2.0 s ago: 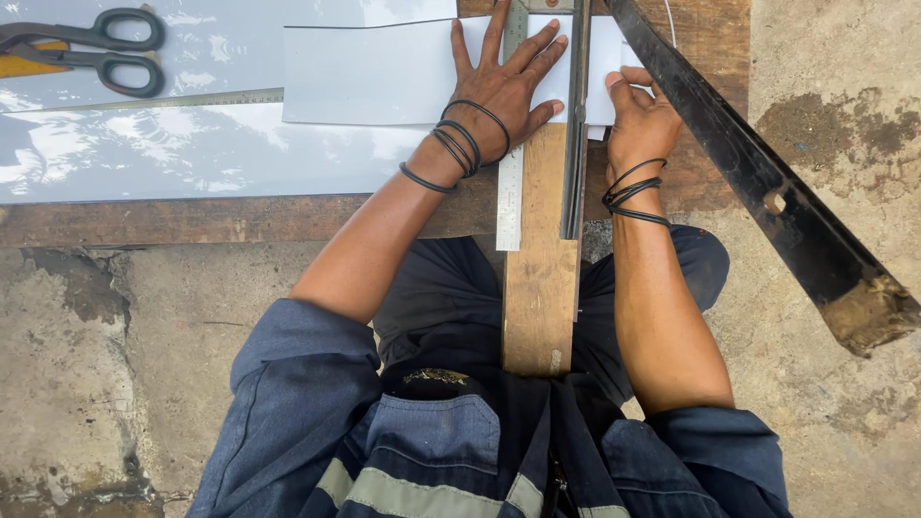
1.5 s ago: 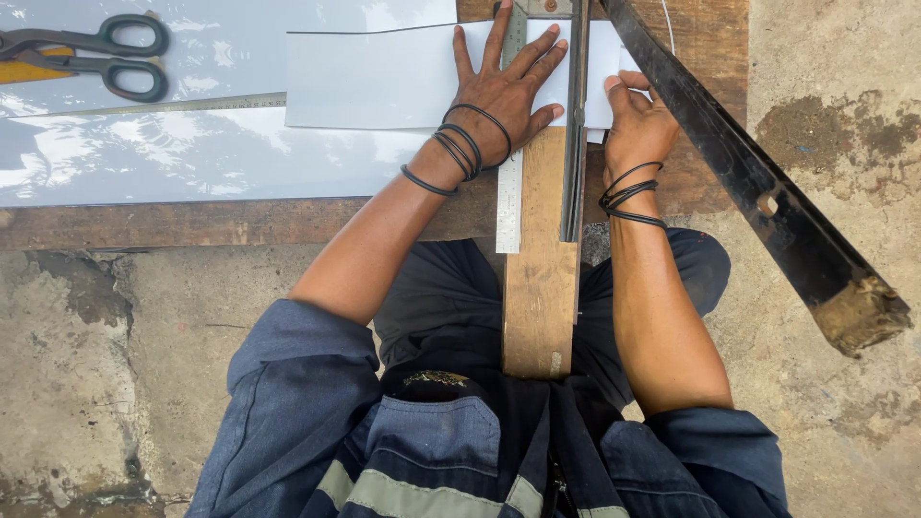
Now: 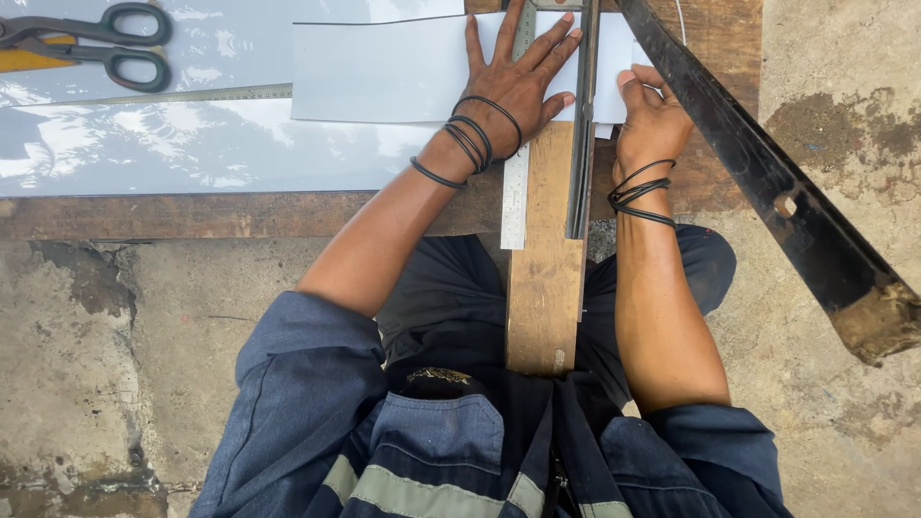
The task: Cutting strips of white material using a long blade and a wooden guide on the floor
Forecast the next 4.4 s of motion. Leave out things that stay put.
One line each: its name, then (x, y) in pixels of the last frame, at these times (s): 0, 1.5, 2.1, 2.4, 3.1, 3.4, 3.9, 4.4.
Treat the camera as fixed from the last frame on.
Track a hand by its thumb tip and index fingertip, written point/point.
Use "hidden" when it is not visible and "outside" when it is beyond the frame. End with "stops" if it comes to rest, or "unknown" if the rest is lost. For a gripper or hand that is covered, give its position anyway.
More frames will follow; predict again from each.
long white sheet strip: (449, 69) (440, 80) (423, 71) (438, 76) (446, 75) (449, 80) (456, 76) (457, 80)
long black cutter blade: (757, 167) (693, 246) (656, 241) (756, 181) stops
small white template strip: (614, 60) (567, 70) (554, 116) (581, 96) (619, 68) stops
left hand: (569, 93)/(576, 32) (560, 109)/(572, 37) (566, 105)/(561, 36) (571, 97)/(558, 39) (565, 99)/(572, 33) (561, 102)/(559, 36) (571, 111)/(573, 40) (562, 107)/(563, 39)
right hand: (630, 85)/(635, 71) (630, 72)/(643, 64) (601, 134)/(608, 120) unknown

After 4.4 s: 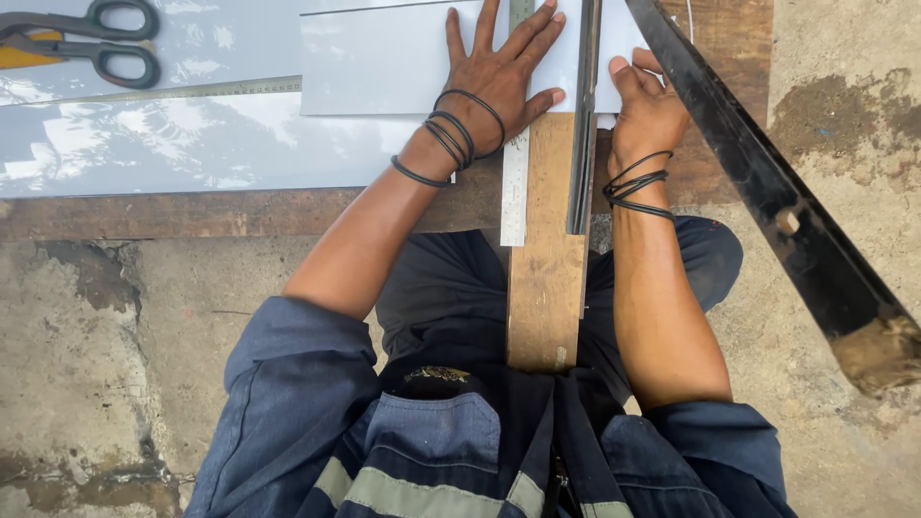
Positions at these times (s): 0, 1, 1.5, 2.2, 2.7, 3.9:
long white sheet strip: (449, 59) (442, 71) (434, 55) (431, 67) (440, 59) (458, 52)
long black cutter blade: (763, 181) (763, 181) (763, 181) (593, 210) (779, 158) (779, 158)
small white template strip: (619, 49) (612, 66) (578, 119) (523, 206) hidden (628, 45)
left hand: (560, 86)/(560, 13) (566, 70)/(550, 42) (560, 68)/(556, 3) (562, 89)/(555, 18) (568, 76)/(565, 10) (566, 85)/(570, 11)
right hand: (625, 70)/(646, 52) (626, 53)/(635, 51) (713, 26)/(714, 22) (547, 213)/(555, 202) unknown

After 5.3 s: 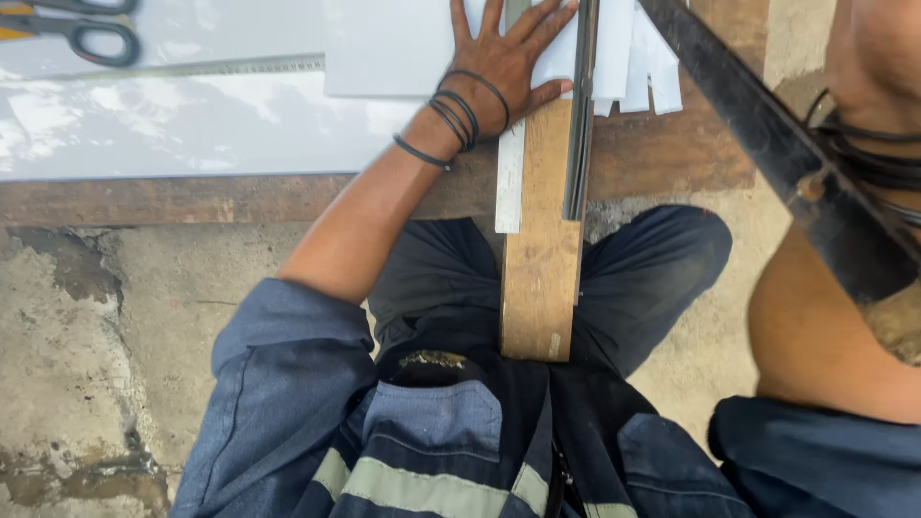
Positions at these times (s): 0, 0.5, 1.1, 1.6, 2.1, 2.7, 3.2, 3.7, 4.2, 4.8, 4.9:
long white sheet strip: (453, 45) (436, 57) (455, 36) (461, 33) (469, 34) (482, 33) (486, 35) (488, 36) (482, 35) (462, 46) (470, 39)
long black cutter blade: (777, 147) (592, 175) (786, 156) (786, 156) (786, 156) (786, 156) (786, 156) (786, 156) (764, 169) (674, 233) (740, 192)
small white template strip: hidden (528, 200) (705, 5) (627, 33) (623, 33) (632, 32) (632, 33) (631, 35) outside (580, 66) (678, 14)
left hand: (573, 81)/(572, 5) (575, 71)/(564, 21) (567, 68)/outside (568, 71)/outside (558, 78)/outside (578, 71)/outside (587, 71)/outside (587, 71)/outside (576, 68)/outside (572, 72)/(572, 14) (573, 70)/(577, 6)

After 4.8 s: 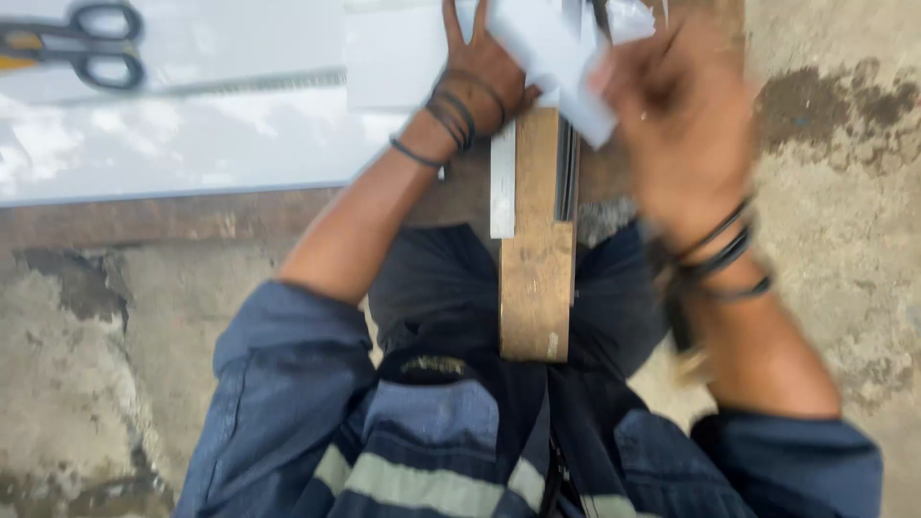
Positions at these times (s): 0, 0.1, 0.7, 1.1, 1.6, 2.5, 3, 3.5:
long white sheet strip: (446, 55) (453, 48) (469, 47) (485, 47) stops
long black cutter blade: (648, 216) (705, 172) (756, 145) stops
small white template strip: (551, 65) (639, 10) (606, 39) stops
left hand: (553, 74)/(548, 19) (554, 71)/(553, 10) (549, 77)/(552, 5) (566, 78)/(565, 5) (557, 76)/(555, 4) (566, 74)/(563, 0) (573, 73)/outside (559, 74)/outside
right hand: (600, 61)/(626, 74) outside (617, 64)/(629, 46) (621, 65)/(629, 49) (611, 58)/(637, 44) (617, 56)/(631, 45) stops

